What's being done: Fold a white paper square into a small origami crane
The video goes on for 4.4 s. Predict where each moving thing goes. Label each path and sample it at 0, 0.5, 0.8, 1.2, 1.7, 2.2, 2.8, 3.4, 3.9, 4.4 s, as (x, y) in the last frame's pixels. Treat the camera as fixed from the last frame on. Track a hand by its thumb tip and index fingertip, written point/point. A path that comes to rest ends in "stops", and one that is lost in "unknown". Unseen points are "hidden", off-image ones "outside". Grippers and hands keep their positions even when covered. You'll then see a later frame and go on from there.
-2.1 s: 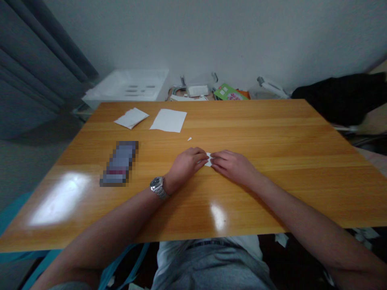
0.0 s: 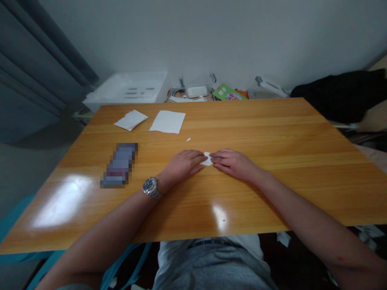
left hand: (204, 166)/(207, 159) (203, 165)/(206, 161) (204, 165)/(206, 160) (203, 165)/(206, 160) (203, 164)/(206, 158) (205, 164)/(205, 159) (203, 158)/(202, 158) (204, 164)/(208, 160) (204, 167)/(210, 160) (207, 167)/(206, 162)
right hand: (215, 165)/(210, 164) (217, 165)/(212, 167) (219, 166)/(211, 165) (217, 162)/(211, 162) (217, 162)/(213, 161) (215, 161)/(214, 161) (215, 158)/(215, 160) (219, 154)/(218, 156) (216, 159)/(212, 159) (214, 163)/(210, 165)

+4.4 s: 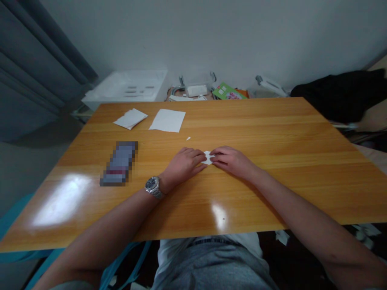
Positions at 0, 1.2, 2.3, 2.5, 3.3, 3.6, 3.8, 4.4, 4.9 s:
small folded white origami paper: (207, 158) (207, 155) (207, 155) (207, 154) (206, 151) stops
left hand: (207, 166)/(206, 161) (205, 160)/(204, 160) (205, 158)/(204, 159) (205, 158)/(204, 159) (202, 160)/(206, 156) (200, 161)/(204, 158) (203, 166)/(207, 154) (201, 163)/(205, 156) (203, 165)/(207, 155)
right hand: (213, 162)/(210, 164) (212, 160)/(211, 162) (211, 163)/(210, 163) (211, 165)/(208, 162) (215, 163)/(208, 155) (215, 163)/(208, 155) (215, 164)/(208, 155) (221, 162)/(212, 156) (219, 166)/(211, 155)

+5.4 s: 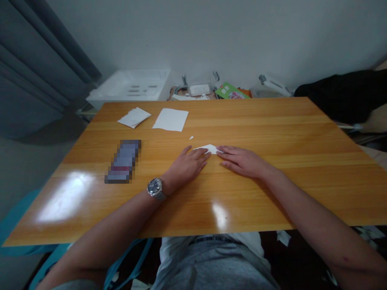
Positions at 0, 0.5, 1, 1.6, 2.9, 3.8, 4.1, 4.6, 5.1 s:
small folded white origami paper: (211, 149) (208, 150) (210, 155) stops
right hand: (224, 164)/(216, 154) (219, 173)/(211, 162) (220, 165)/(212, 155) (219, 164)/(213, 158) (214, 164)/(211, 163) (215, 158)/(213, 158) (214, 160)/(212, 162) (217, 163)/(212, 160) (219, 161)/(211, 160)

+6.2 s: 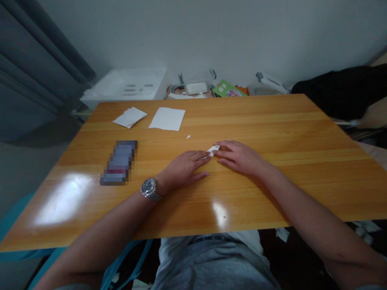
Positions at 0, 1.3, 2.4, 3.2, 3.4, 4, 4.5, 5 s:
left hand: (208, 174)/(214, 158) (203, 174)/(211, 164) (207, 172)/(210, 157) (207, 163)/(209, 158) (206, 162)/(207, 160) stops
right hand: (220, 160)/(212, 154) (224, 156)/(217, 152) (221, 161)/(216, 157) (214, 160)/(212, 161) (214, 160)/(211, 162) (214, 159)/(210, 161) (213, 159)/(210, 162) (212, 158)/(210, 157)

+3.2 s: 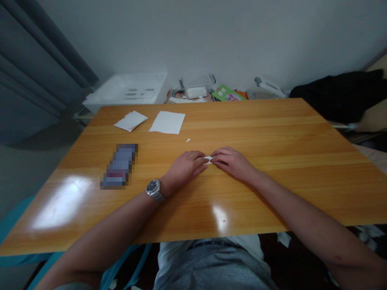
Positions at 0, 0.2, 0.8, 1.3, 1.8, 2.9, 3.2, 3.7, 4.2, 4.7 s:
left hand: (207, 167)/(209, 161) (206, 165)/(207, 163) (206, 164)/(207, 164) (206, 164)/(208, 163) (206, 162)/(208, 161) (205, 161)/(205, 162) (206, 161)/(206, 162) (203, 159)/(203, 159) (201, 158)/(202, 159) (199, 158)/(199, 158)
right hand: (214, 163)/(212, 165) (214, 163)/(211, 165) (214, 162)/(210, 164) (213, 163)/(210, 165) (212, 161)/(210, 160) (210, 161)/(211, 163) (209, 162)/(210, 162) (214, 158)/(214, 159) (217, 156)/(216, 157) (218, 155)/(218, 156)

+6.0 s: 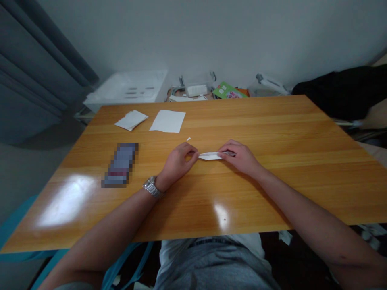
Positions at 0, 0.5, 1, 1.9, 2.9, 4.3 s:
left hand: (198, 153)/(197, 155) (205, 158)/(205, 159) (203, 157)/(203, 158) (204, 158)/(204, 159) stops
right hand: (218, 154)/(218, 155) (213, 158)/(213, 159) (217, 155)/(218, 156) (214, 159)/(215, 160) stops

